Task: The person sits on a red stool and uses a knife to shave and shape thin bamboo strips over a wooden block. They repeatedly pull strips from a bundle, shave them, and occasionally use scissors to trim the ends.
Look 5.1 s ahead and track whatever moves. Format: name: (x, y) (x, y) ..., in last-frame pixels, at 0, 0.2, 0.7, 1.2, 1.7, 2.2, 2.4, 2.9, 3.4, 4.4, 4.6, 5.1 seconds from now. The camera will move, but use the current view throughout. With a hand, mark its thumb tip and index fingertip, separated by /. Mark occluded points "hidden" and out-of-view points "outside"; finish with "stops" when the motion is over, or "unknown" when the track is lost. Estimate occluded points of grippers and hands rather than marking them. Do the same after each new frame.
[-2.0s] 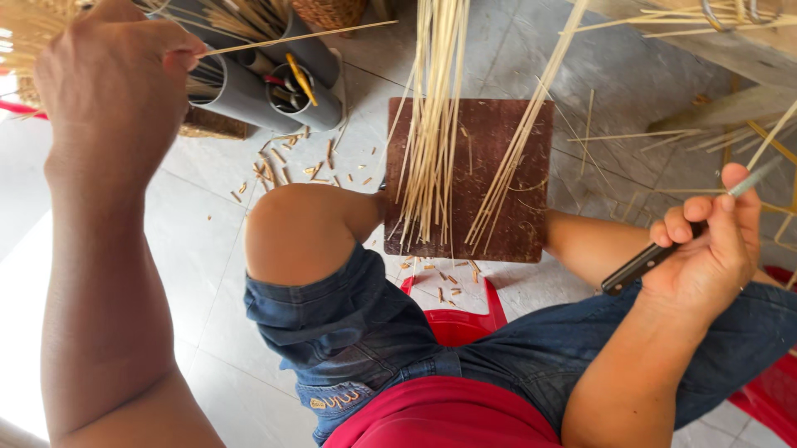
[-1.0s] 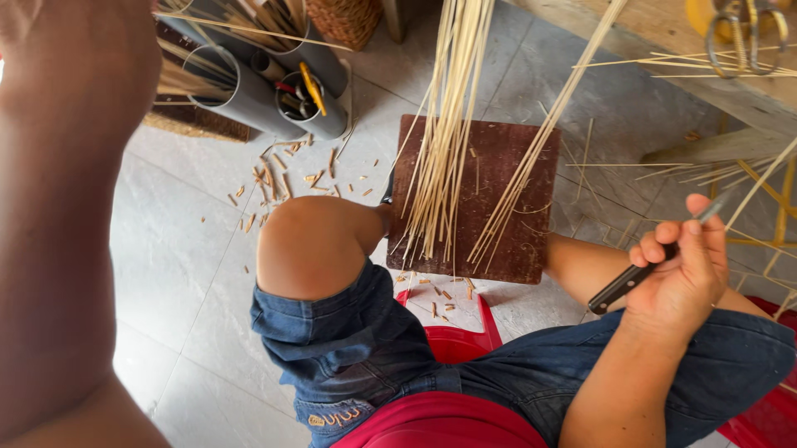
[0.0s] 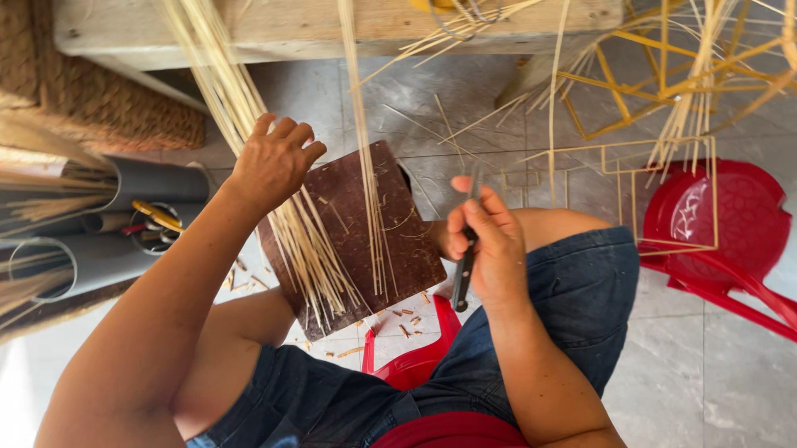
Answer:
black-handled knife: (468, 240) (478, 239) (540, 245) (558, 246) (536, 248) (537, 242) (537, 243) (532, 242) (538, 242) (509, 247) (502, 243) (501, 241)
thin bamboo strip: (554, 81) (554, 81) (554, 81) (539, 68) (521, 10) hidden hidden hidden hidden hidden hidden hidden
small bunch of bamboo strips: (442, 39) (442, 39) (442, 39) (442, 39) (442, 39) (473, 25) (489, 20) (502, 11) (508, 29) (257, 110) (248, 116) (279, 87)
left hand: (307, 156)/(317, 151) (351, 136)/(354, 127) (544, 116)/(517, 91) (512, 102)/(515, 104) (436, 56)/(416, 37) (443, 60)/(430, 37) (452, 55)/(444, 24) (461, 33)/(448, 29) (455, 74)/(456, 63) (300, 147)/(313, 127) (300, 156)/(310, 143) (331, 149)/(342, 143)
right hand: (474, 203)/(461, 184) (475, 210)/(459, 191) (530, 217)/(512, 198) (532, 214)/(515, 195) (514, 213)/(497, 195) (515, 214)/(497, 196) (514, 214)/(495, 199) (509, 215)/(491, 200) (512, 213)/(494, 196) (505, 193)/(494, 177) (502, 189)/(490, 173) (501, 186)/(490, 170)

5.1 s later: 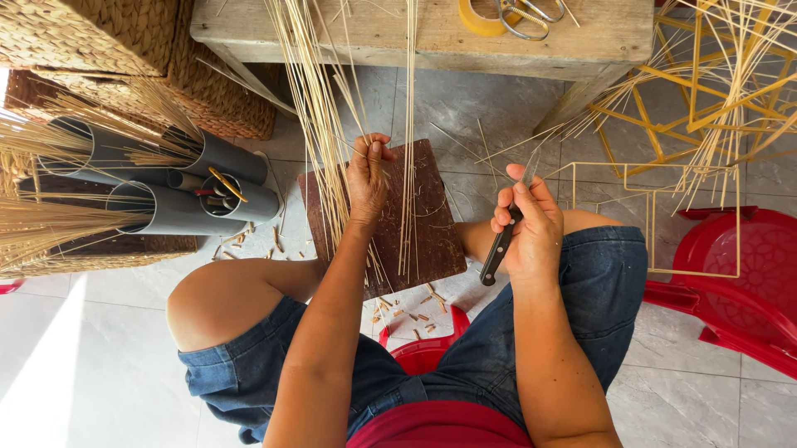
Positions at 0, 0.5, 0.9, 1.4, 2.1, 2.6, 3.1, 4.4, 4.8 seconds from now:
black-handled knife: (513, 214) (524, 219) (477, 222) (435, 230) (425, 224) stops
metal scissors: (527, 12) (527, 12) (527, 12) (527, 12) outside (525, 45) (539, 132) (624, 135) (590, 141)
small bunch of bamboo strips: (345, 81) (396, 65) (350, 69) (359, 67) (397, 62) (387, 52) (424, 97) (421, 148) (395, 150)
left hand: (378, 139)/(388, 136) (384, 155)/(402, 161) (330, 146)/(346, 157) (344, 105)/(359, 129) (348, 124)/(359, 152) (334, 112)/(341, 134) (350, 147)/(349, 157) (351, 176)/(344, 175) (348, 173)/(333, 179)
right hand: (523, 184)/(515, 170) (530, 185)/(515, 170) (472, 192)/(461, 185) (431, 196)/(439, 176) (530, 42)/outside (516, 82)/(532, 52) (521, 172)/(525, 130) (580, 163)/(589, 143) (544, 188)/(561, 143)

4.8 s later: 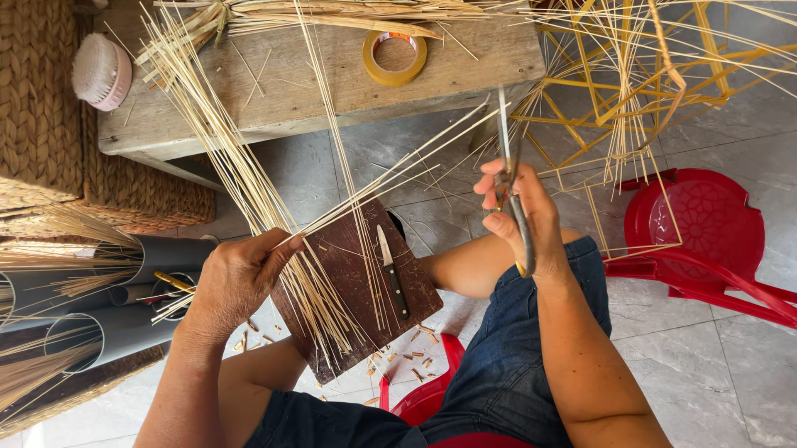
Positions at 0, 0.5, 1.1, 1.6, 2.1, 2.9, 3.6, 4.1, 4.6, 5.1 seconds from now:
metal scissors: (509, 182) (497, 184) (493, 165) (439, 184) (425, 194) (404, 184) (397, 172) (395, 175) (378, 173) (425, 65)
small bunch of bamboo strips: (340, 212) (350, 220) (338, 152) (281, 153) (273, 145) hidden hidden hidden hidden hidden
long bamboo strip: hidden hidden hidden hidden hidden hidden hidden (87, 261) (62, 254) (85, 303)
left hand: (299, 245)/(286, 254) (312, 252)/(304, 249) (294, 213)/(324, 228) (280, 187)/(301, 173) (281, 191)/(291, 188) (48, 265)/(48, 265) (110, 246)/(115, 252) (114, 248)/(117, 251) (1, 260)/outside (131, 383)/(161, 395)
right hand: (487, 217)/(491, 169) (475, 218)/(481, 185) (503, 186)/(497, 158) (483, 181)/(478, 162) (464, 187)/(458, 170) (465, 184)/(466, 171) (464, 187)/(465, 176) (461, 187)/(463, 176) (444, 181)/(445, 159) (465, 83)/(470, 52)

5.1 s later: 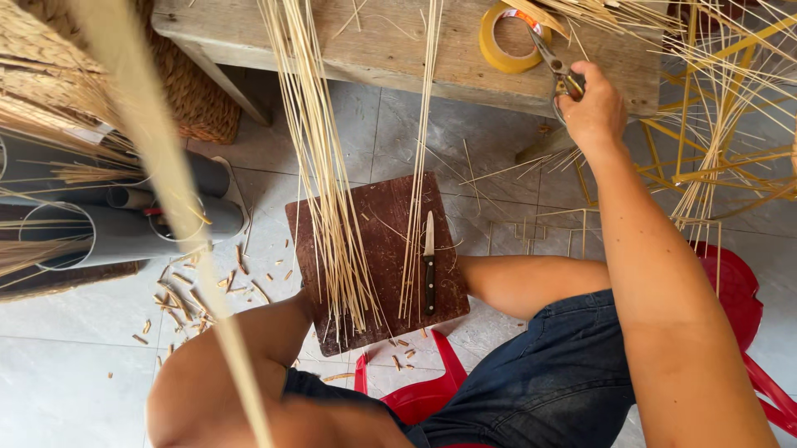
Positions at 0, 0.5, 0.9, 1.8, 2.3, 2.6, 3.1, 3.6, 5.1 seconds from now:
black-handled knife: (430, 261) (430, 261) (430, 261) (505, 246) (659, 219) (563, 262) (572, 302) (560, 319) (547, 347)
metal scissors: (557, 68) (568, 55) (612, 96) stops
long bamboo strip: (199, 249) (413, 198) (288, 180) (337, 145) (427, 201) (447, 263) (468, 290) (472, 290) (492, 280)
left hand: (245, 370)/(269, 389) (289, 333)/(318, 357) (244, 135)/(274, 145) (335, 145)/(342, 142) (415, 198)/(410, 204) (492, 267)/(501, 237) (499, 287)/(513, 242) (499, 287)/(515, 244) (487, 283)/(511, 250)
right hand: (558, 96)/(576, 66) (566, 81)/(573, 41) (476, 177)/(481, 179) (497, 222)/(491, 211) (595, 194)/(586, 183) (525, 245)/(512, 227) (593, 285)/(523, 224) (559, 299)/(534, 258) (552, 310)/(527, 251)

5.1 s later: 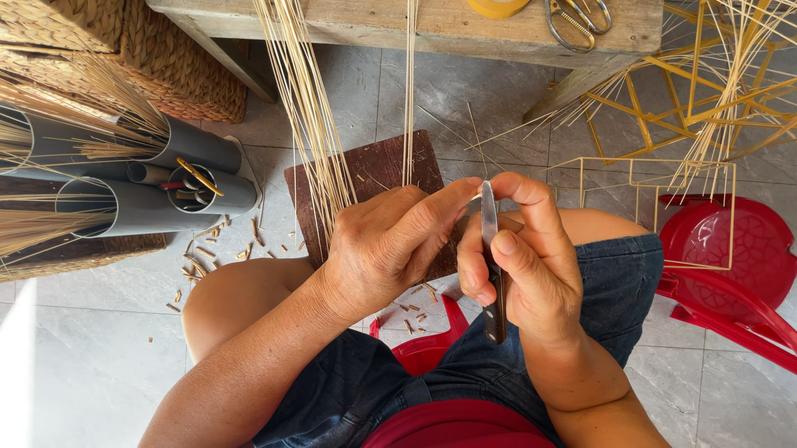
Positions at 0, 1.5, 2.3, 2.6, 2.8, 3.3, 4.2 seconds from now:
black-handled knife: (492, 261) (480, 268) (487, 263) (484, 260) (487, 254) (481, 250) (447, 250)
long bamboo strip: (455, 212) (457, 209) (469, 207) (466, 201) (460, 197) (449, 194) (491, 117)
left hand: (454, 218)/(467, 178) (452, 221)/(462, 187) (459, 225)/(470, 190) (459, 211)/(459, 189) (457, 211)/(455, 188) (451, 209)/(446, 166) (428, 189)/(422, 150)
right hand: (510, 235)/(490, 183) (495, 242)/(482, 193) (506, 231)/(487, 192) (496, 227)/(480, 187) (499, 221)/(485, 181) (482, 216)/(469, 184) (425, 205)/(416, 192)

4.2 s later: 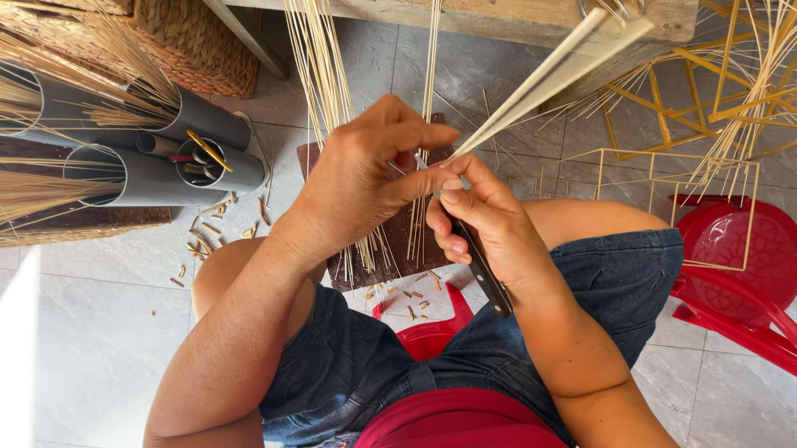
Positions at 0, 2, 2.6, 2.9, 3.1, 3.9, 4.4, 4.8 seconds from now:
black-handled knife: (466, 236) (512, 409) (475, 231) (482, 220) (489, 207) (484, 206) (546, 184) (561, 174)
long bamboo strip: (523, 100) (356, 64) (400, 93) (416, 100) (404, 99) (464, 122) (563, 144) hidden
left hand: (453, 172)/(450, 130) (305, 21)/(312, 31) (374, 74)/(381, 70) (403, 90)/(410, 87) (416, 104)/(423, 104) (418, 113)/(424, 106) (490, 181)/(485, 160) (315, 89)/(315, 81)
right hand: (446, 190)/(436, 176) outside (467, 206)/(469, 145) (479, 194)/(484, 141) (487, 175)/(495, 129) (488, 166)/(486, 127) (536, 147)/(532, 140) (555, 130)/(563, 107)

